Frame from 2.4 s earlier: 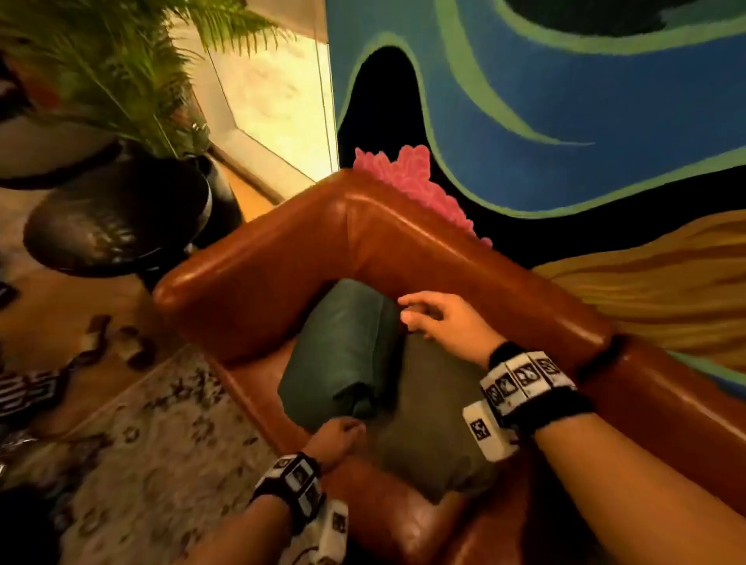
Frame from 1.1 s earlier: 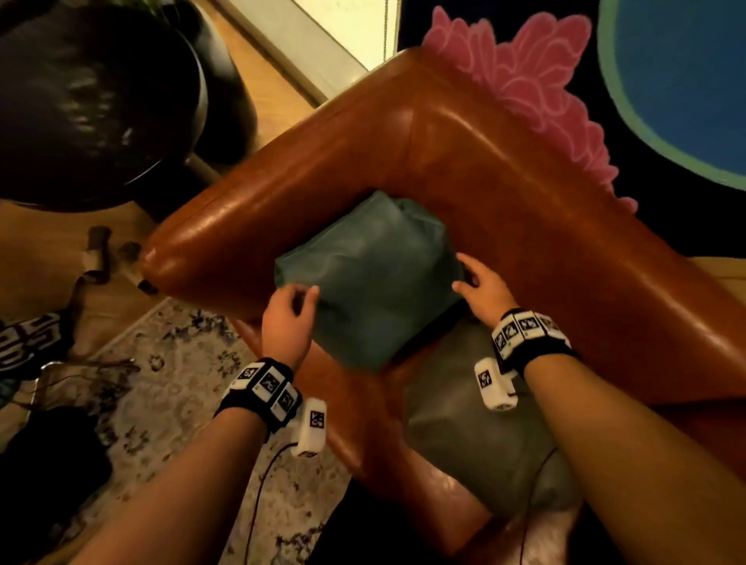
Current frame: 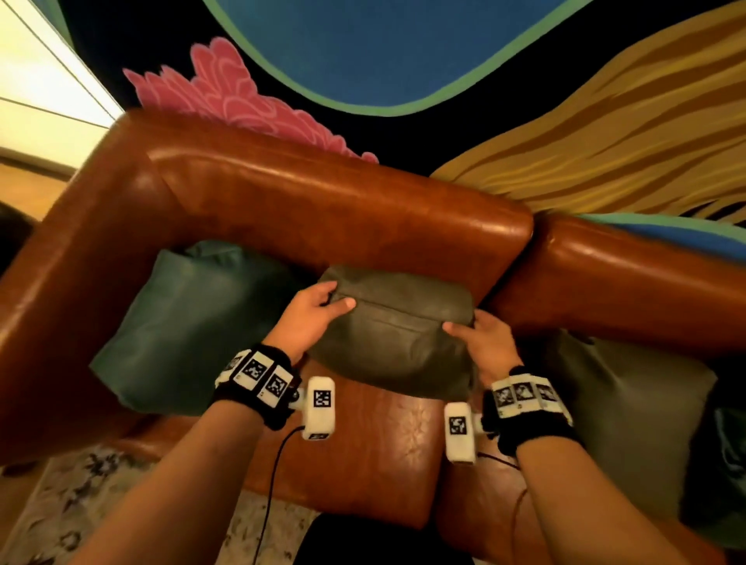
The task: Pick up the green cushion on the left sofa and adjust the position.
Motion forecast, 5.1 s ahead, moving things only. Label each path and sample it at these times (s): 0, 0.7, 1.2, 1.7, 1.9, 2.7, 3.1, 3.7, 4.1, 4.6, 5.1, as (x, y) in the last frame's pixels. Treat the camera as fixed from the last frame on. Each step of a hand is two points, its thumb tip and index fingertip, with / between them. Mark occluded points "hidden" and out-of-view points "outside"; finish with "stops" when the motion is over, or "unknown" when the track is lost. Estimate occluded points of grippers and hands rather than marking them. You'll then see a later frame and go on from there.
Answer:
gray cushion: (396, 330) (376, 323) (371, 316) (349, 313) stops
gray cushion: (629, 419) (629, 419) (629, 419) (629, 419) (628, 428) (599, 421) (635, 399) (621, 391) (668, 393) (699, 422) (699, 422)
green cushion: (720, 472) (720, 472) (720, 472) (720, 472) (720, 472) (720, 472) (720, 472) (720, 472) (720, 472) (720, 472) outside
left hand: (354, 303)/(354, 291) (334, 288)/(324, 284) (375, 307)/(361, 286) (571, 434)/(563, 435) (639, 463)/(639, 441) (595, 425)/(525, 392) (624, 368)/(585, 350) (617, 333)/(562, 349) (659, 341)/(612, 353) outside outside
right hand: (441, 328)/(448, 315) (436, 334)/(437, 327) (419, 339)/(410, 304) (659, 464)/(657, 454) (686, 490)/(675, 512) (653, 440)/(649, 407) (690, 426)/(683, 407) (659, 377)/(642, 378) (716, 383)/(704, 386) outside (728, 546)/(740, 545)

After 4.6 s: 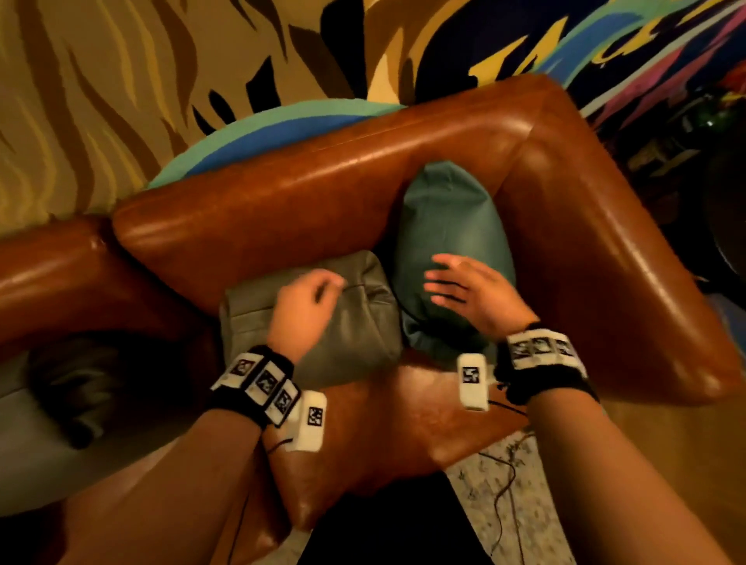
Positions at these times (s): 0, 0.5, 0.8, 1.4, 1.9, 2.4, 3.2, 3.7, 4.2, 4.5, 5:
green cushion: outside outside outside outside outside outside outside outside outside outside (10, 495)
gray cushion: (321, 324) (321, 324) (321, 324) (378, 419) (349, 420) (343, 399) (319, 323) (322, 308) (298, 328) (298, 328) hidden
green cushion: (452, 250) (451, 264) (492, 288) (517, 319) (477, 335) (480, 316) (480, 316) (480, 316) (480, 316) (480, 316) hidden
left hand: (339, 282)/(342, 284) (456, 359)/(447, 341) (541, 280)/(521, 275) (397, 424)/(406, 348) (391, 413)/(361, 363) (375, 367)/(342, 327) (232, 288)/(236, 311) (261, 292)/(254, 327) (269, 327)/(276, 324) outside/(33, 468) outside
right hand: (454, 259)/(438, 260) (463, 375)/(466, 370) (529, 366)/(518, 359) (571, 350)/(556, 358) (513, 381)/(495, 397) (403, 387)/(415, 406) (363, 279)/(370, 286) (365, 266)/(363, 266) (320, 298)/(315, 296) (31, 402)/(4, 407) outside

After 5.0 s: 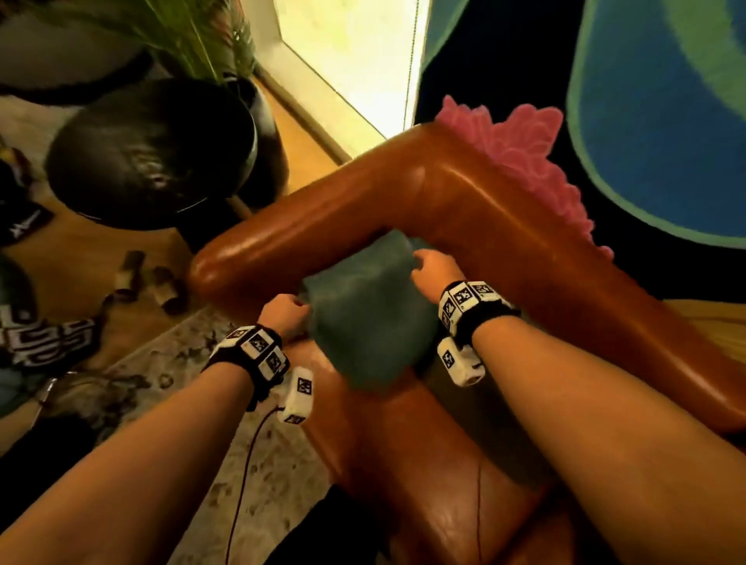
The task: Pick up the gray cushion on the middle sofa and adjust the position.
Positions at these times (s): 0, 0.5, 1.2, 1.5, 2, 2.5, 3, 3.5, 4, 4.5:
green cushion: (371, 310) (383, 333) (380, 316) (369, 322) (369, 323) (384, 312) (384, 318) (374, 311) (375, 316) (436, 263)
left hand: (316, 308)/(309, 321) (323, 291)/(331, 304) (318, 339)/(311, 342) (291, 337)/(289, 335) (271, 335)/(264, 336) (282, 312)/(280, 337) (276, 323)/(279, 339) (265, 292)/(282, 309) (232, 295)/(253, 308) (271, 276)/(300, 318)
right hand: (415, 273)/(414, 256) (382, 255)/(409, 259) (425, 306)/(427, 287) (426, 290)/(425, 284) (422, 293)/(427, 284) (413, 259)/(419, 233) (381, 281)/(382, 258) (405, 227)/(417, 247) (444, 216)/(464, 243) (287, 272)/(303, 274)

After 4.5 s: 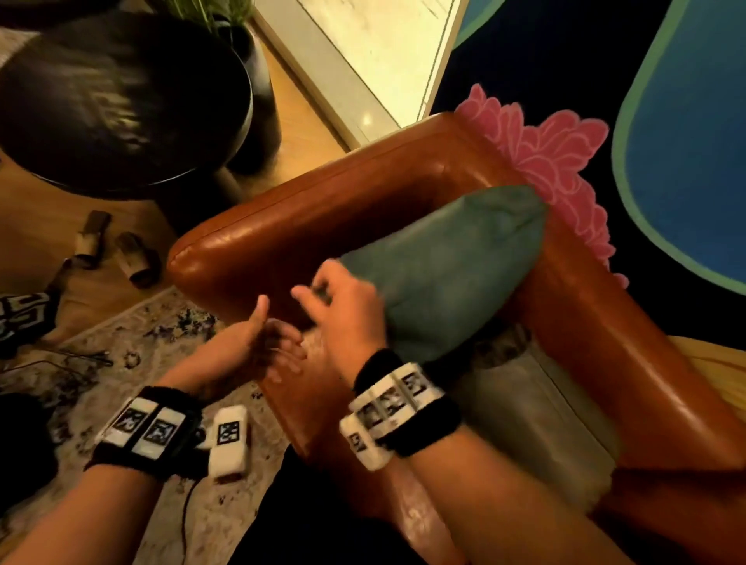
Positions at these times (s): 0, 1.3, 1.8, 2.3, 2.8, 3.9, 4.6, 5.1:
green cushion: (443, 270) (391, 306) (367, 306) (379, 304) (364, 292) (363, 300) (396, 301) (394, 298)
left hand: (274, 295)/(301, 339) (300, 307)/(291, 322) (278, 297)/(272, 324) (287, 308)/(281, 339) (393, 260)/(383, 278) (320, 256)/(314, 268) (323, 323)/(301, 327) (291, 321)/(296, 310)
right hand: (294, 293)/(312, 296) (302, 325)/(301, 298) (453, 262)/(467, 265) (467, 253)/(484, 271) (385, 276)/(385, 256) (380, 302)/(415, 247) (477, 259)/(480, 258) (486, 258)/(488, 260)

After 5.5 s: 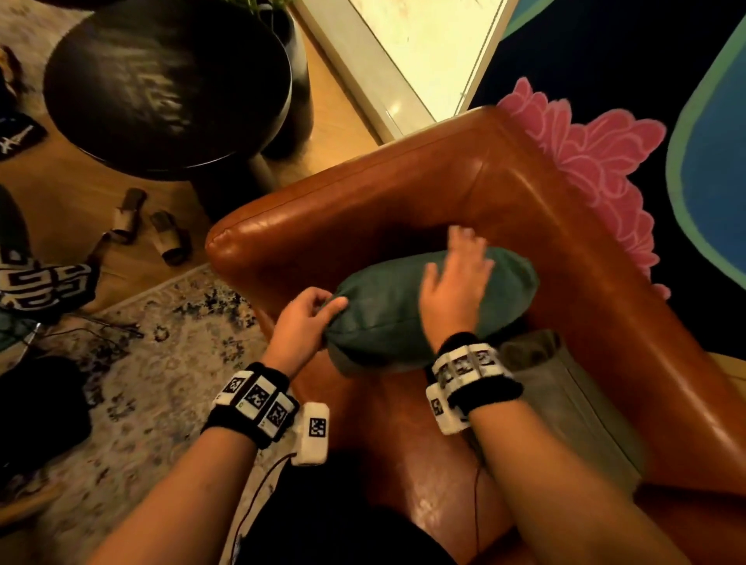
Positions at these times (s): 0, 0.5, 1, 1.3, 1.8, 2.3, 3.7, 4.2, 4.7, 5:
green cushion: (420, 309) (399, 306) (398, 296) (408, 297) (418, 311) (414, 318) (400, 300) (416, 293) (409, 298) (427, 299)
left hand: (341, 298)/(336, 304) (288, 293)/(290, 308) (284, 277)/(290, 314) (301, 339)/(302, 354) (338, 357)/(338, 340) (378, 261)/(387, 260) (309, 339)/(308, 335) (331, 343)/(331, 338) (320, 326)/(327, 327) (329, 334)/(335, 332)
right hand: (433, 268)/(458, 234) (462, 264)/(500, 240) (502, 246)/(508, 265) (489, 226)/(515, 241) (344, 409)/(340, 389) (443, 365)/(460, 355) (417, 273)/(407, 268) (506, 238)/(514, 241) (495, 240)/(509, 243) (360, 297)/(361, 272)

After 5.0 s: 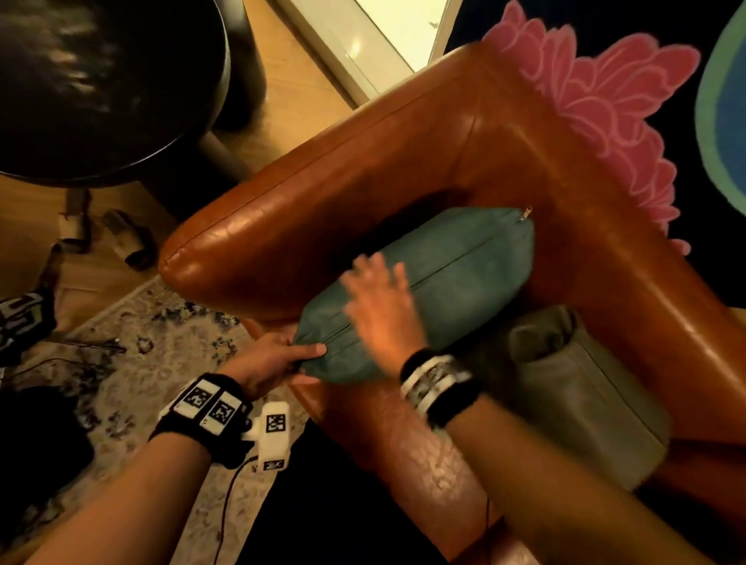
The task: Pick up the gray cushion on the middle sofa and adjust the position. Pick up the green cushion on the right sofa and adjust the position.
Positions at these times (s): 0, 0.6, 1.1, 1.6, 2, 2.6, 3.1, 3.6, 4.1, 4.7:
green cushion: (425, 291) (403, 291) (406, 288) (407, 274) stops
gray cushion: (571, 396) (571, 396) (571, 396) (601, 424) (619, 471) (607, 473) (610, 521) (632, 535) (621, 530) (600, 505)
left hand: (323, 352)/(329, 346) (319, 341)/(319, 336) (302, 349)/(303, 350) (481, 336)/(486, 333) (551, 400)/(527, 383) (531, 406)/(506, 374) (538, 444)/(525, 414) (508, 409)/(487, 386) (500, 392)/(473, 375) (506, 373)/(483, 366)
right hand: (351, 306)/(348, 276) (486, 229)/(518, 225) (513, 211)/(517, 213) (643, 426)/(655, 441) (585, 462)/(590, 458) (590, 487)/(588, 480) (590, 543)/(591, 518) (665, 542)/(639, 520) (669, 555)/outside (616, 541)/(597, 528)

